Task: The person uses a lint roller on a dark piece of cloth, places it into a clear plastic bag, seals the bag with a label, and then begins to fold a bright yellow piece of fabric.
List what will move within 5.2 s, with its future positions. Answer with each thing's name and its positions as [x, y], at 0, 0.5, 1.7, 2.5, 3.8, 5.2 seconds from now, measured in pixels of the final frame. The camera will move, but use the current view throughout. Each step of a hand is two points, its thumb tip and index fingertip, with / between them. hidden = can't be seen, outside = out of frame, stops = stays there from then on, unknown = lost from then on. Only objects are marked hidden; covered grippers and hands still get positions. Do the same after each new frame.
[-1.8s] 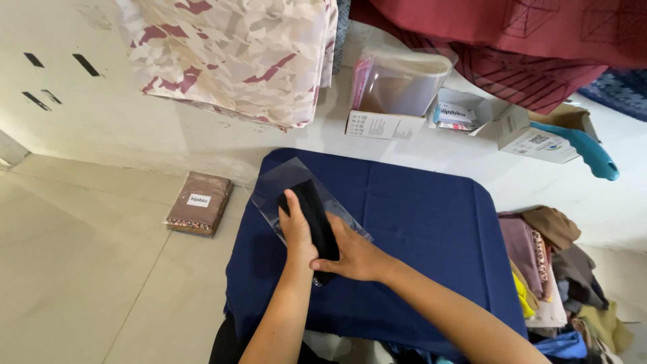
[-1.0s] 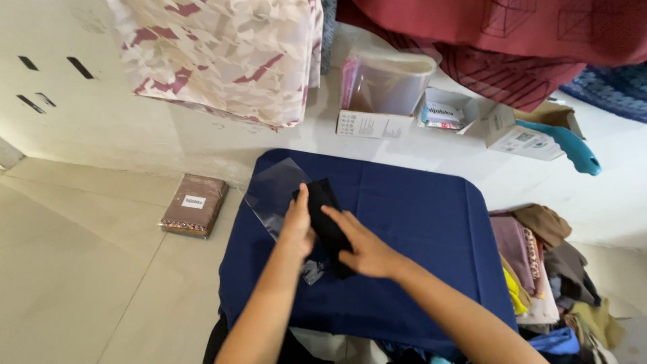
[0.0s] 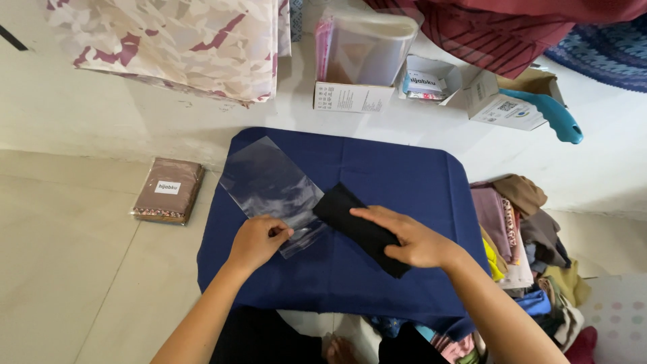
folded black cloth: [362, 229] [342, 249] [332, 247] [337, 236] [334, 217] [334, 220]
clear plastic bag: [276, 194] [279, 190] [282, 195] [286, 181] [309, 188] [315, 187]
left hand: [289, 229]/[289, 235] [288, 222]/[289, 224] [300, 213]/[299, 212] [313, 216]/[315, 211] [326, 230]/[328, 224] [328, 236]/[330, 229]
right hand: [390, 249]/[356, 213] [374, 267]/[334, 238] [367, 268]/[323, 248] [363, 255]/[330, 226] [346, 239]/[338, 215] [339, 252]/[333, 229]

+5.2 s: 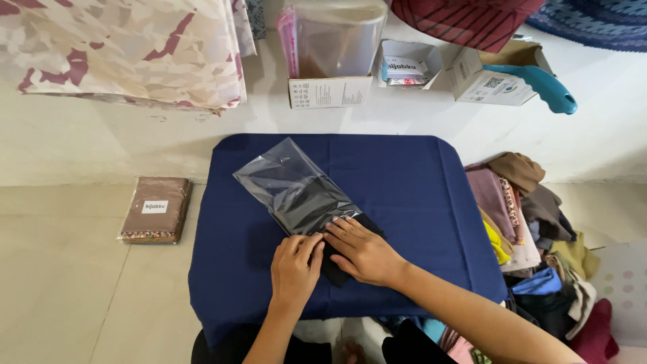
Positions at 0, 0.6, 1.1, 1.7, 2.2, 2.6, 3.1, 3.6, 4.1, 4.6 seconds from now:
folded black cloth: [323, 224] [326, 220] [312, 213] [312, 224] [302, 207] [294, 197] stops
left hand: [319, 242]/[320, 235] [307, 238]/[301, 223] [332, 242]/[317, 221] [330, 253]/[312, 228] [325, 258]/[312, 229] [324, 257]/[311, 232] [331, 259]/[315, 234] [331, 263]/[309, 235] [291, 184]/[297, 164] [297, 185]/[305, 166]
right hand: [332, 258]/[324, 234] [336, 262]/[319, 240] [337, 236]/[315, 222] [351, 264]/[312, 241] [328, 244]/[298, 219] [311, 230]/[289, 211] [334, 257]/[318, 229] [331, 250]/[313, 216] [308, 209]/[310, 183] [296, 229]/[301, 192]

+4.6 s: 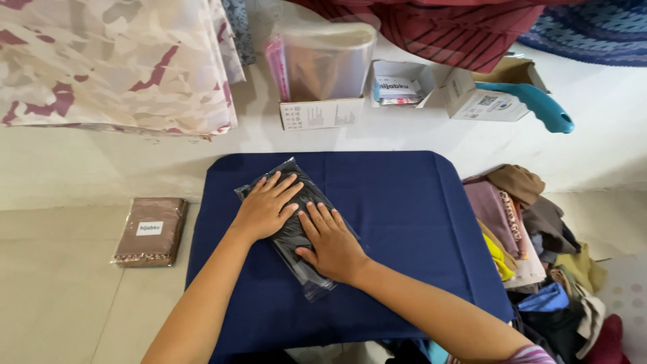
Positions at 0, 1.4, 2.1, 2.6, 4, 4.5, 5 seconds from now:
folded black cloth: [296, 220] [328, 234] [323, 234] stops
clear plastic bag: [300, 226] [337, 231] [336, 231] [334, 232] [336, 234] [337, 235] [331, 235]
left hand: [296, 206]/[303, 186] [315, 240]/[299, 210] [345, 242]/[338, 213] [346, 242]/[337, 213] [345, 242]/[342, 215] [358, 243]/[347, 212] [360, 246]/[347, 212]
right hand: [295, 251]/[300, 213] [390, 195]/[389, 183] [376, 215]/[378, 216] [372, 216]/[370, 206] [371, 230]/[366, 215] [373, 236]/[364, 219] [369, 244]/[369, 235]

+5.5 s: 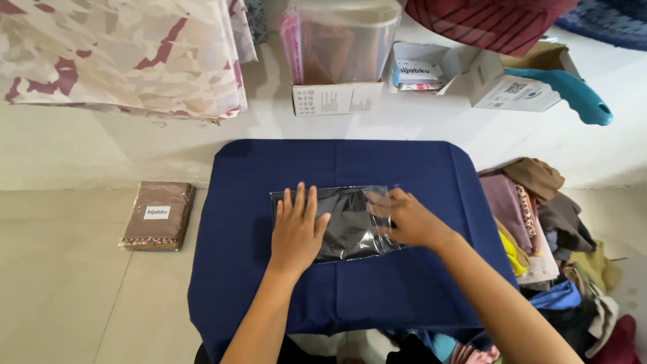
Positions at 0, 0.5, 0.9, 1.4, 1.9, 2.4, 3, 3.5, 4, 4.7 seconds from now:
folded black cloth: [327, 223] [327, 223] [327, 223] [327, 223] [327, 223] [327, 223] [330, 191] [316, 222] stops
clear plastic bag: [340, 223] [341, 224] [340, 225] [340, 225] [340, 225] [340, 225] [347, 189] [334, 221] stops
left hand: [328, 216]/[313, 188] [331, 222]/[322, 195] [331, 224]/[322, 197] [330, 226]/[318, 195] [332, 226]/[318, 197] [334, 220]/[315, 191] [320, 187]/[322, 174] [319, 243]/[312, 231] [311, 213]/[302, 189] [315, 214]/[303, 188]
right hand: [373, 233]/[367, 210] [379, 197]/[376, 198] [379, 208]/[388, 177] [318, 235]/[324, 199] [319, 236]/[336, 197] [381, 198]/[383, 177] [397, 202]/[401, 191] [420, 190]/[419, 186] [305, 221]/[310, 191] [317, 221]/[326, 186]

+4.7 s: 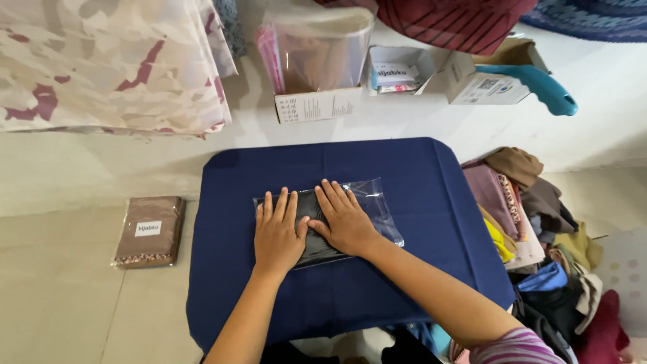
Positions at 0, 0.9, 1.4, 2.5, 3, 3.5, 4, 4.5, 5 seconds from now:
white hijabku label card: [394, 73] [394, 73] [392, 70] [357, 188] [389, 205] [380, 217] [393, 194] [393, 203] [390, 216]
left hand: [308, 218]/[295, 193] [271, 199]/[264, 184] [273, 199]/[266, 185] [309, 213]/[305, 214] [308, 214]/[306, 214] [307, 215]/[305, 215] [312, 216]/[310, 216] [385, 224]/[369, 225] [376, 218]/[371, 224]
right hand: [311, 224]/[317, 189] [402, 84]/[403, 92] [400, 67]/[404, 69] [366, 188]/[365, 180] [388, 203]/[389, 204] [382, 214]/[381, 214] [397, 191]/[395, 193] [393, 196]/[387, 200] [389, 212]/[389, 213]

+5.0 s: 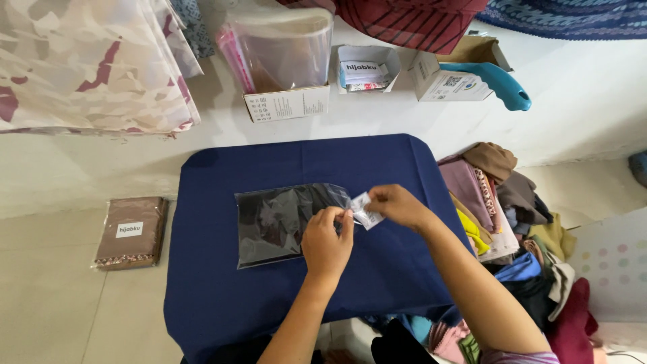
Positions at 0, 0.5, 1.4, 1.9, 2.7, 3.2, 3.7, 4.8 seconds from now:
white hijabku label card: [366, 210] [344, 214] [322, 223] [316, 224] [306, 220] [304, 219] [307, 225] [300, 223]
left hand: [349, 212]/[344, 218] [363, 223]/[358, 224] [283, 233]/[276, 211] [286, 234]/[277, 213] [285, 233]/[275, 212] [285, 233]/[275, 211] [285, 233]/[276, 212] [291, 238]/[290, 222]
right hand: [366, 206]/[366, 208] [351, 212]/[350, 218] [328, 220]/[330, 213] [323, 221]/[327, 218] [325, 218]/[321, 211] [327, 222]/[318, 212] [323, 223]/[314, 216] [326, 216]/[313, 212]

